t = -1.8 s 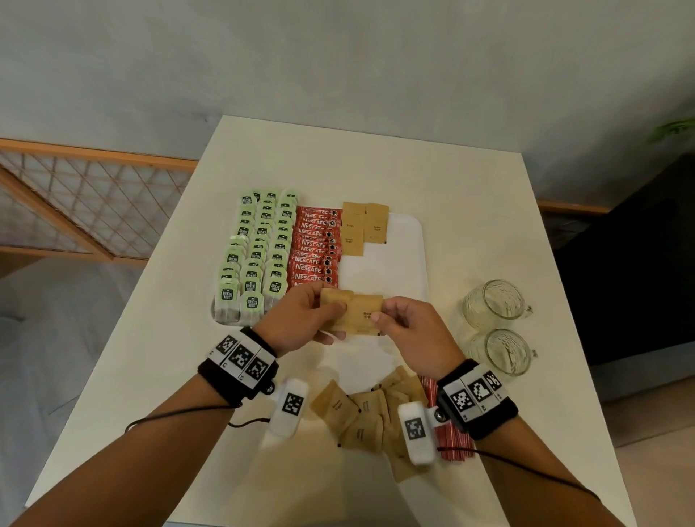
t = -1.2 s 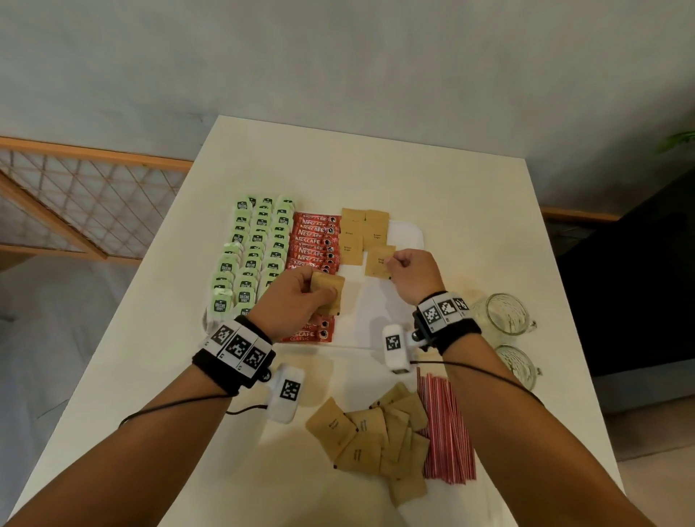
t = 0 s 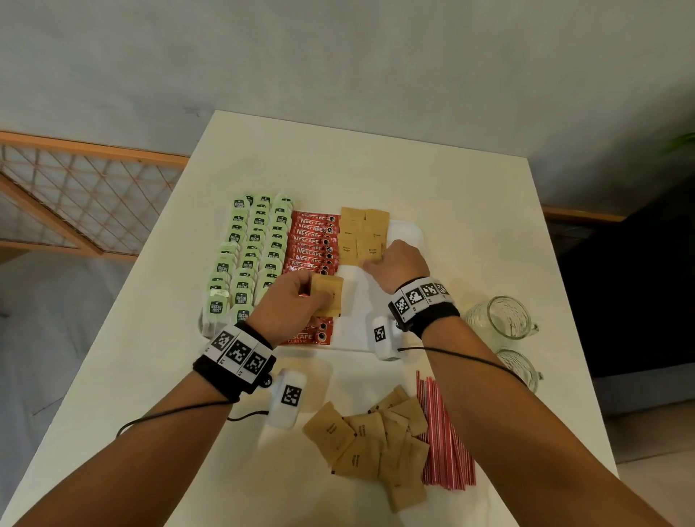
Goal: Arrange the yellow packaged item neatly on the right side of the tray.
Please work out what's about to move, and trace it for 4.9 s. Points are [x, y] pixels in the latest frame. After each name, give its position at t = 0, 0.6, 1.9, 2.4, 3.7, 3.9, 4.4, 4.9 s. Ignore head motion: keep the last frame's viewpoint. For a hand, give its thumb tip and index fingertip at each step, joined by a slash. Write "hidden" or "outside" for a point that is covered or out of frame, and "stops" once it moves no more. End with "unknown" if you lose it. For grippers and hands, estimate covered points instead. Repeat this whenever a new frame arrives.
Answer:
yellow-brown sugar packet: [326, 294] [326, 295] [336, 287] [356, 270] [349, 270] stops
yellow-brown sugar packet: [328, 430] [328, 430] [328, 430] [328, 430] [335, 428] [334, 430] [328, 404] [337, 377]
yellow-brown sugar packet: [366, 429] [366, 429] [366, 429] [366, 429] [360, 422] [361, 430] [355, 425] [356, 402]
left hand: [329, 293]/[331, 288] [327, 294]/[330, 290] [328, 293]/[332, 289] [328, 341]/[328, 341] [342, 460]/[353, 420] [337, 451]/[346, 412] [328, 417]/[340, 404] [343, 391]/[336, 406]
right hand: [363, 261]/[380, 268] [372, 258]/[386, 268] [349, 287]/[350, 303] [372, 271]/[375, 280] [357, 428]/[360, 404] [365, 451]/[360, 413] [365, 442]/[360, 428] [360, 405]/[358, 405]

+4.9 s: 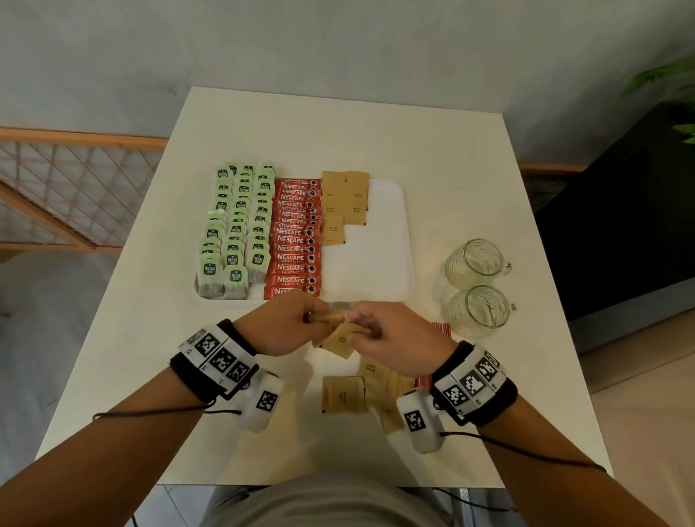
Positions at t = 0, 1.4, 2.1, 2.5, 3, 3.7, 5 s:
yellow-brown sugar packet: [326, 318] [315, 262] hidden hidden hidden hidden [335, 231]
yellow-brown sugar packet: [344, 339] [363, 237] [357, 228] stops
left hand: [331, 329]/[325, 342] [319, 261]/[329, 249] [328, 240]/[328, 217] [325, 234]/[333, 217] [326, 231]/[332, 217] [328, 230]/[332, 214] [328, 222]/[326, 238]
right hand: [347, 338]/[345, 338] [374, 235]/[374, 251] [371, 229]/[376, 240] [368, 228]/[378, 236] [365, 217]/[374, 230] [357, 202]/[365, 190] [347, 226]/[346, 240]

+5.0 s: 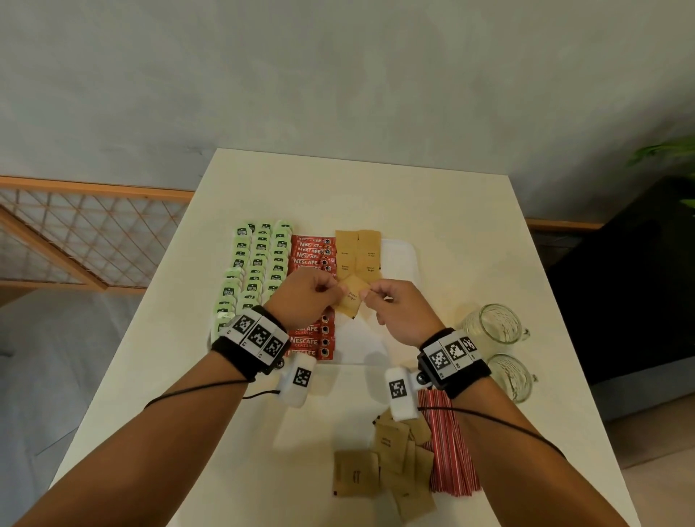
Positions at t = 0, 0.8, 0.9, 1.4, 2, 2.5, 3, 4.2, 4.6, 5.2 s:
yellow-brown sugar packet: [356, 474] [356, 474] [356, 474] [356, 474] [356, 474] [356, 474] [363, 474] [340, 403] [328, 386] [312, 358]
yellow-brown sugar packet: [391, 443] [391, 443] [391, 443] [391, 443] [391, 443] [391, 443] [389, 444] [380, 420] [368, 394] [354, 381]
left hand: [345, 287]/[342, 302] [325, 328]/[326, 326] [321, 335]/[322, 334] [316, 345]/[316, 342] [320, 350]/[318, 345] [362, 414]/[360, 396] [364, 493]/[363, 444] [359, 420]/[353, 417] [359, 408]/[336, 402] [341, 369]/[329, 366]
right hand: [363, 291]/[362, 304] [362, 303]/[374, 322] [359, 304]/[373, 322] [358, 302]/[368, 319] [356, 294]/[366, 313] [360, 349]/[366, 343] [386, 459]/[373, 417] [371, 432]/[372, 426] [370, 405]/[365, 385] [363, 389]/[363, 400]

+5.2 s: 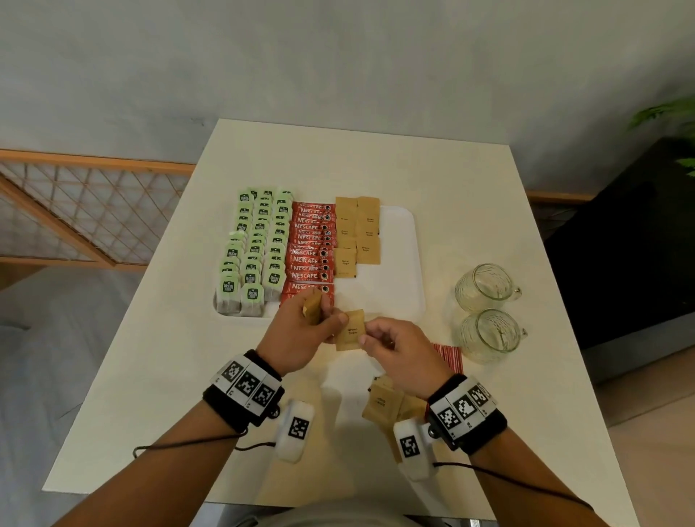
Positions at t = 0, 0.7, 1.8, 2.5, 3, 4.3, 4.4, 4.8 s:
yellow-brown sugar packet: [312, 308] [324, 275] hidden [354, 263] [352, 270] [344, 281] stops
yellow-brown sugar packet: [351, 330] [370, 264] [368, 262] hidden hidden [368, 261] stops
yellow-brown sugar packet: [382, 403] [382, 403] [382, 403] [382, 403] [382, 403] [382, 403] [382, 396] [383, 386]
left hand: [339, 319]/[327, 316] [337, 283]/[330, 278] [348, 264]/[346, 244] [351, 268]/[351, 261] [341, 269]/[341, 272] [379, 385]/[377, 354] [387, 402]/[383, 357] [383, 400]/[378, 371]
right hand: [360, 337]/[359, 345] [380, 263]/[393, 285] [372, 254]/[386, 250] [368, 253]/[361, 257] [364, 268]/[370, 283] [385, 355]/[390, 337] [393, 380]/[394, 350] [397, 400]/[392, 365]

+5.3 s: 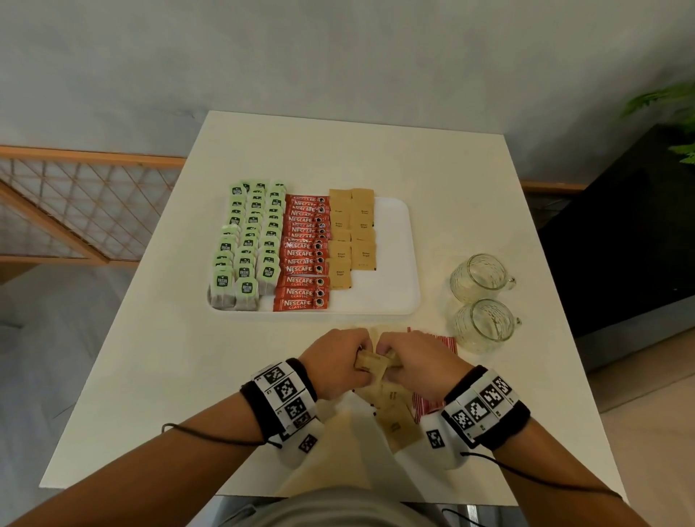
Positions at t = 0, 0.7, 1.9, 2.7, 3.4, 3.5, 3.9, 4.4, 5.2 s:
yellow-brown sugar packet: [389, 359] [369, 333] [337, 312] [358, 275] [361, 271] [361, 272] hidden hidden hidden
yellow-brown sugar packet: [370, 362] [328, 324] [306, 304] [315, 279] [331, 267] [333, 267] [334, 270] [336, 277] [371, 268]
yellow-brown sugar packet: [377, 391] [344, 361] stops
left hand: [371, 377]/[368, 357] [344, 332]/[340, 333] [331, 312]/[333, 303] [333, 286]/[335, 283] [335, 282]/[342, 280] [337, 280]/[344, 280] [340, 279]/[346, 261] [335, 288]/[349, 269] [319, 261]/[333, 263]
right hand: [381, 371]/[375, 357] [370, 324]/[365, 325] [350, 300]/[354, 320] [368, 273]/[373, 292] [370, 267]/[378, 286] [371, 267]/[377, 286] [346, 267]/[344, 273] [350, 267]/[352, 277] [362, 269]/[359, 264]

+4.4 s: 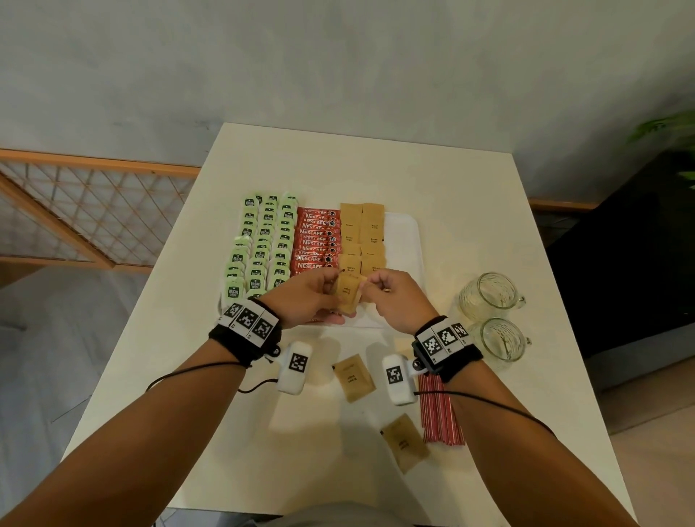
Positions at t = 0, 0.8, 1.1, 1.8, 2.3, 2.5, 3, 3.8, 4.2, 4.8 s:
yellow-brown sugar packet: [349, 292] [383, 284] [380, 288] [377, 285] [357, 299] [352, 296] stops
yellow-brown sugar packet: hidden [330, 267] [330, 268] [330, 271] [330, 273] [327, 269] [320, 290] [353, 279] [371, 273] [377, 298]
left hand: [347, 303]/[361, 284] [332, 276]/[346, 278] [342, 286]/[354, 274] [354, 285]/[354, 270] [327, 279]/[340, 270] [329, 269]/[339, 274] [320, 315]/[323, 289] [356, 287]/[362, 275] [359, 280]/[352, 293] [343, 291]/[350, 273]
right hand: [362, 282]/[363, 293] [374, 285]/[371, 279] [386, 293]/[387, 292] [387, 285]/[384, 287] [365, 293]/[374, 304] [360, 292]/[366, 300] [355, 289]/[359, 287] [360, 272]/[361, 285] [374, 267]/[374, 264] [382, 291]/[395, 306]

